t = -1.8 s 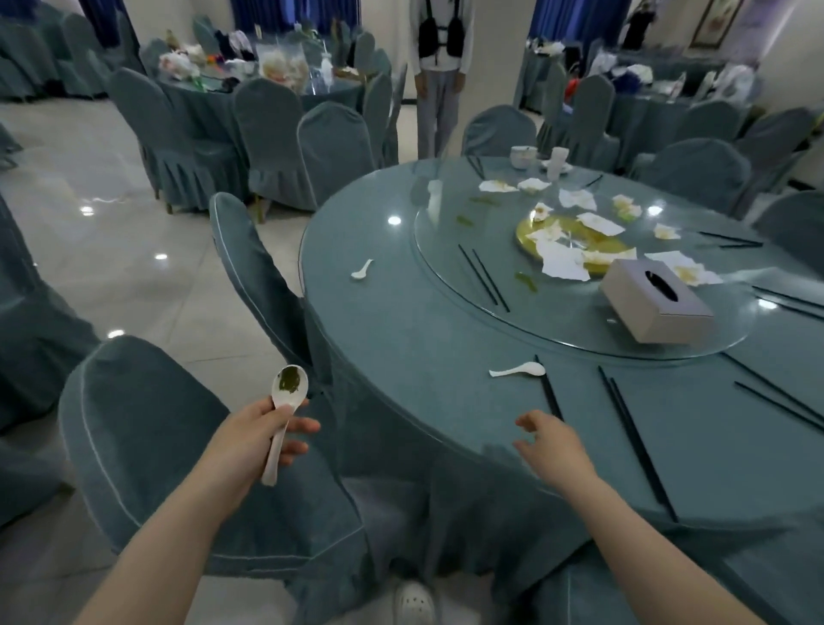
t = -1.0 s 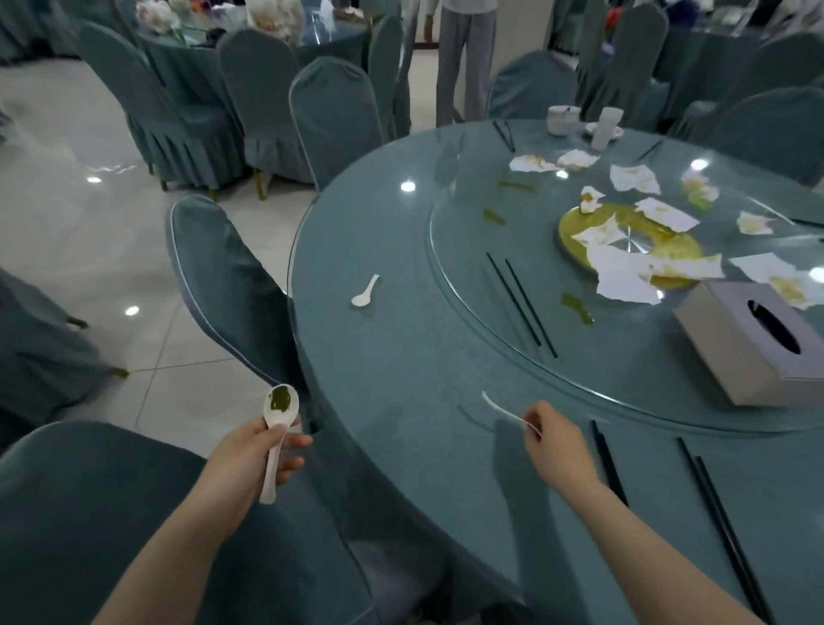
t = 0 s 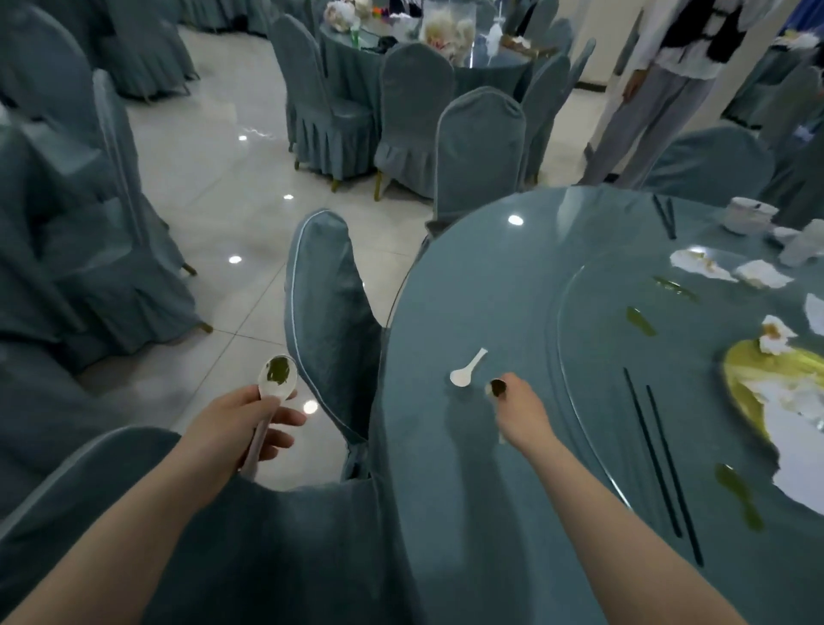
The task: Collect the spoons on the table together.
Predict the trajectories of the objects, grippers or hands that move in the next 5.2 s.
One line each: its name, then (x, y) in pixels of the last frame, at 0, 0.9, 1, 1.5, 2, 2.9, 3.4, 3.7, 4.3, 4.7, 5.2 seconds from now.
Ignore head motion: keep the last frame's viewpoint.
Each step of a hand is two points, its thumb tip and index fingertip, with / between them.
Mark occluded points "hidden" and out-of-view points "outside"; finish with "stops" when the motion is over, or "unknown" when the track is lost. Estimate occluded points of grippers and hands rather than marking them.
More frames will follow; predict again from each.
stack of white ceramic spoons: (270, 399) (260, 446) (253, 450) (246, 503) outside outside outside outside (70, 212) (193, 153) (286, 108)
white ceramic spoon: (497, 389) (465, 417) (458, 429) (421, 587) outside outside hidden hidden hidden hidden hidden
white ceramic spoon: (467, 370) (465, 422) (458, 433) (428, 586) outside hidden hidden hidden hidden hidden hidden
left hand: (271, 398)/(290, 400) (261, 446)/(281, 440) (254, 451)/(276, 444) (232, 528)/(261, 529) outside outside outside outside (56, 226)/(66, 218) (180, 155)/(192, 155) (278, 115)/(286, 107)
right hand: (504, 395)/(498, 396) (482, 406)/(483, 409) (478, 421)/(478, 429) (435, 572)/(435, 608) outside outside outside outside (67, 218)/(78, 214) (203, 154)/(201, 148) (285, 108)/(290, 101)

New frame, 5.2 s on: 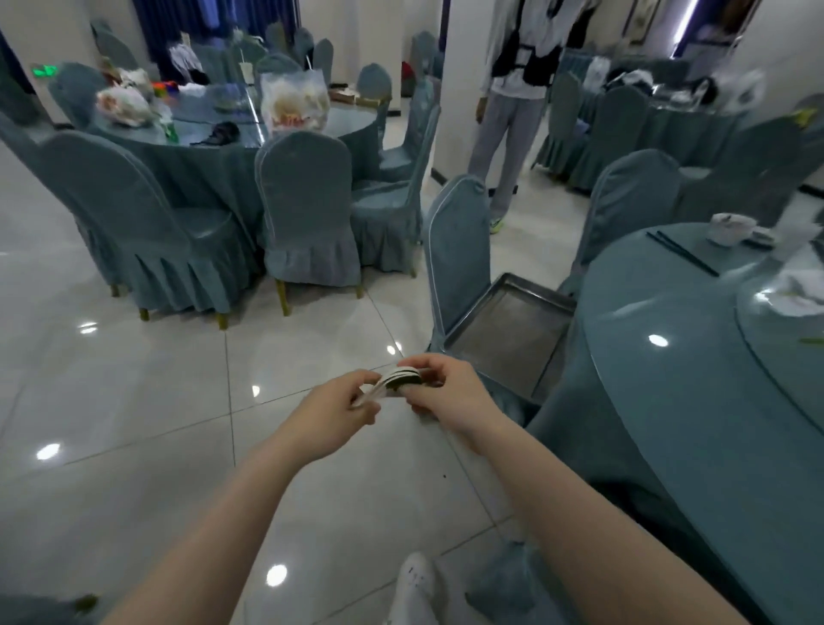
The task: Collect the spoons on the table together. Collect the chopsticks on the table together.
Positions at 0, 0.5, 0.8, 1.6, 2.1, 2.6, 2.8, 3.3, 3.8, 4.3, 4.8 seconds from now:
stack of white ceramic spoons: (393, 383) (444, 266) (514, 257) (636, 298) (678, 286) (693, 266) (707, 255) (723, 255) stops
pair of black chopsticks: (682, 253) (682, 253) (682, 253) (682, 253) (682, 253) (682, 253) (682, 253) (682, 253) (676, 250) (660, 269) (673, 248)
left hand: (379, 400)/(390, 381) (416, 269)/(417, 253) (453, 235)/(458, 228) (565, 219)/(572, 216) (618, 252)/(626, 249) (630, 282)/(634, 254) (630, 281)/(636, 248) (631, 280)/(638, 249) (632, 279)/(638, 253) (621, 251)/(632, 236) (667, 247)/(661, 248)
right hand: (401, 389)/(397, 368) (458, 269)/(462, 258) (531, 263)/(532, 254) (638, 310)/(643, 307) (684, 294)/(692, 292) (702, 275)/(706, 270) (715, 263)/(720, 259) (714, 254)/(742, 252) (698, 263)/(702, 262) (681, 278)/(679, 279) (678, 254)/(692, 263)

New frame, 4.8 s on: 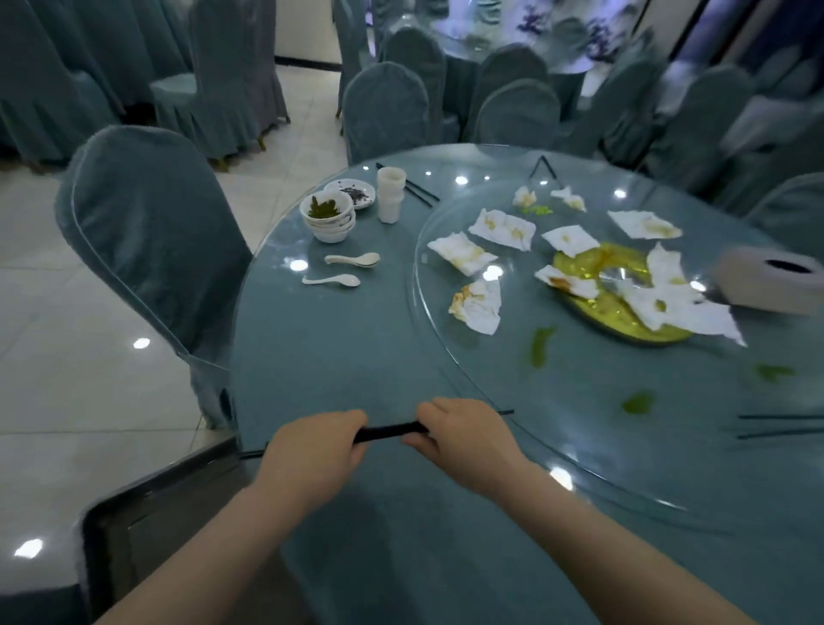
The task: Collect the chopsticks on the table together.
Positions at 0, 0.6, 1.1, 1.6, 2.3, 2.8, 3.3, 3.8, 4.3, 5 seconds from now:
pair of black chopsticks: (384, 432) outside outside hidden outside outside outside outside outside outside
left hand: (370, 428)/(357, 428) outside outside unknown
right hand: (400, 434)/(429, 428) outside unknown

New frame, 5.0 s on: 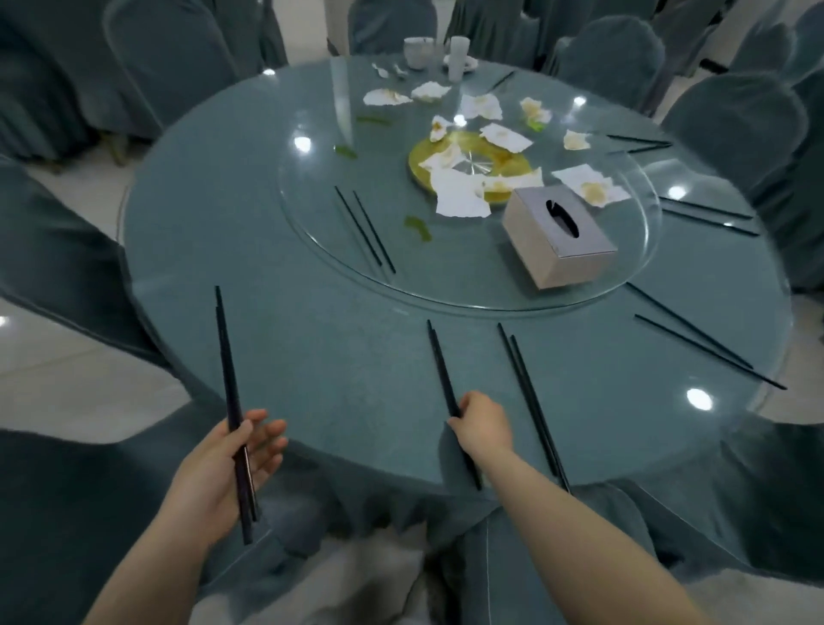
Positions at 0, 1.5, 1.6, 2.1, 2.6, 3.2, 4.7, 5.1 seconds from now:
pair of black chopsticks: (234, 412) (255, 341) (236, 334) (197, 302) (227, 269) (238, 272) outside outside
pair of black chopsticks: (452, 399) (468, 363) (451, 345) (392, 268) (368, 210) (353, 224) hidden hidden
pair of black chopsticks: (533, 406) (480, 352) (460, 340) (400, 266) (373, 210) (358, 224) hidden hidden
left hand: (251, 422)/(267, 416) (270, 354)/(281, 348) (251, 347)/(262, 341) (214, 310)/(222, 302) (239, 275)/(250, 268) (249, 279)/(260, 270) outside unknown
right hand: (451, 416)/(462, 409) (494, 406)/(500, 407) (472, 385)/(482, 390) (417, 301)/(425, 307) (366, 239)/(389, 239) (374, 251)/(382, 254) outside unknown

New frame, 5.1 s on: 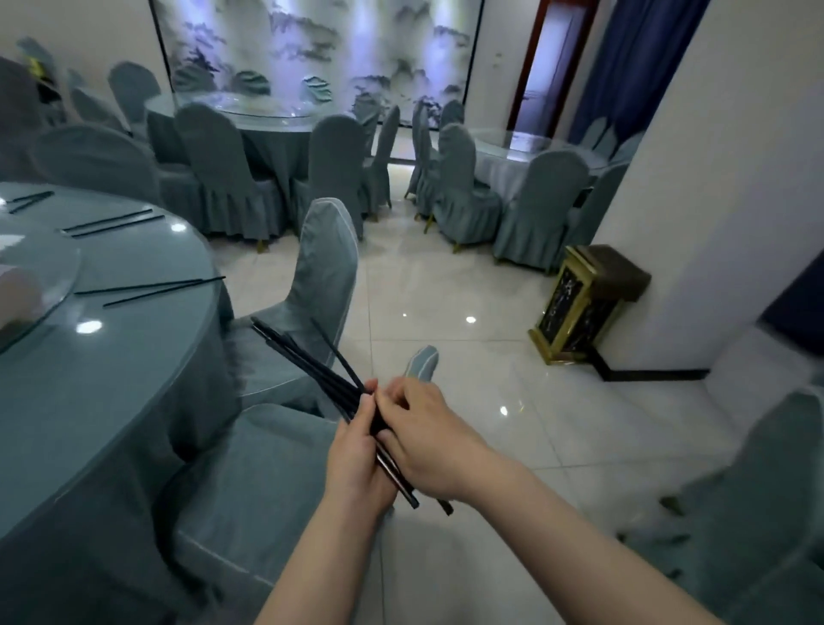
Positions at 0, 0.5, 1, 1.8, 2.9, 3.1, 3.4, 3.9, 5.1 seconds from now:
pair of black chopsticks: (341, 399) (457, 340) (468, 253) (383, 243) (248, 255) (249, 258) (272, 263) (296, 252) (311, 174)
pair of black chopsticks: (152, 289) (152, 289) (152, 289) (152, 289) (152, 289) (152, 289) (156, 292) (174, 300) (296, 183)
left hand: (372, 395)/(385, 384) (468, 331)/(479, 328) (493, 251)/(495, 245) (377, 234)/(382, 229) (234, 247)/(236, 245) (232, 250)/(232, 251) (254, 259)/(253, 260) (280, 249)/(277, 250) (304, 174)/(299, 170)
right hand: (375, 425)/(370, 382) (545, 343)/(517, 351) (525, 259)/(502, 269) (413, 212)/(406, 212) (242, 246)/(233, 249) (211, 268)/(195, 268) (189, 287)/(181, 285) (205, 276)/(200, 278) (314, 166)/(311, 170)

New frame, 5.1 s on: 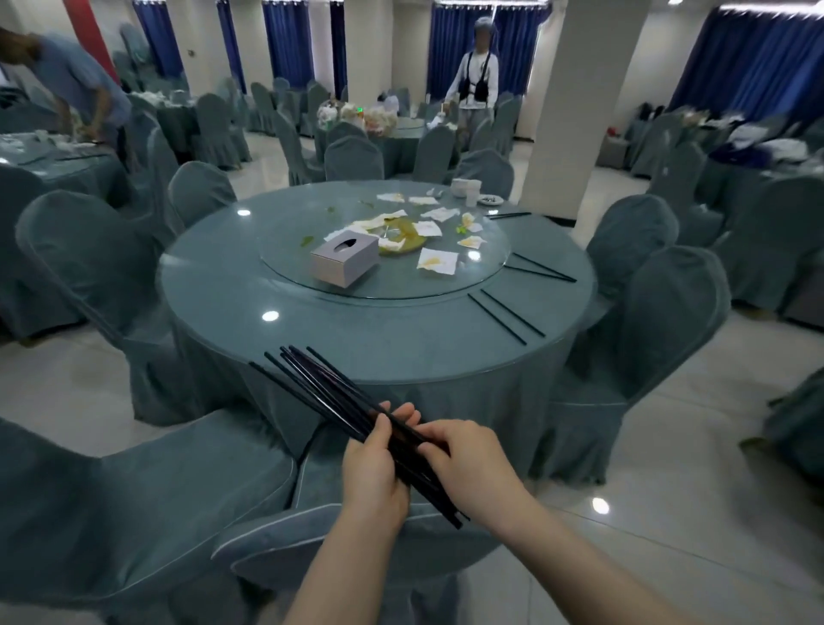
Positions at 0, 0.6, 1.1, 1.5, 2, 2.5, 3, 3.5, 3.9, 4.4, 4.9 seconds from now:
pair of black chopsticks: (360, 423) (565, 391) (536, 368) (495, 326) (456, 326) (453, 350) (456, 340) (477, 308) (487, 291) (495, 291) (506, 293)
pair of black chopsticks: (505, 316) (505, 316) (505, 316) (505, 316) (505, 316) (481, 324) (491, 328) (538, 277) (532, 272) (534, 280) (556, 284)
pair of black chopsticks: (539, 268) (539, 268) (539, 268) (539, 268) (539, 268) (539, 268) (539, 268) (539, 268) (538, 266) (539, 273) (564, 275)
left hand: (384, 417)/(394, 407) (575, 379)/(586, 377) (541, 362)/(553, 355) (499, 317)/(507, 316) (450, 314)/(466, 323) (445, 340)/(459, 346) (451, 330)/(463, 334) (471, 300)/(482, 304) (479, 285)/(491, 288) (487, 284)/(499, 287) (500, 285)/(512, 289)
right hand: (419, 442)/(398, 433) (649, 401)/(676, 429) (672, 385)/(659, 383) (622, 344)/(616, 342) (538, 331)/(544, 327) (510, 331)/(504, 327) (533, 324)/(530, 323) (565, 279)/(565, 286) (552, 275)/(558, 272) (562, 276)/(562, 278) (592, 292)/(589, 291)

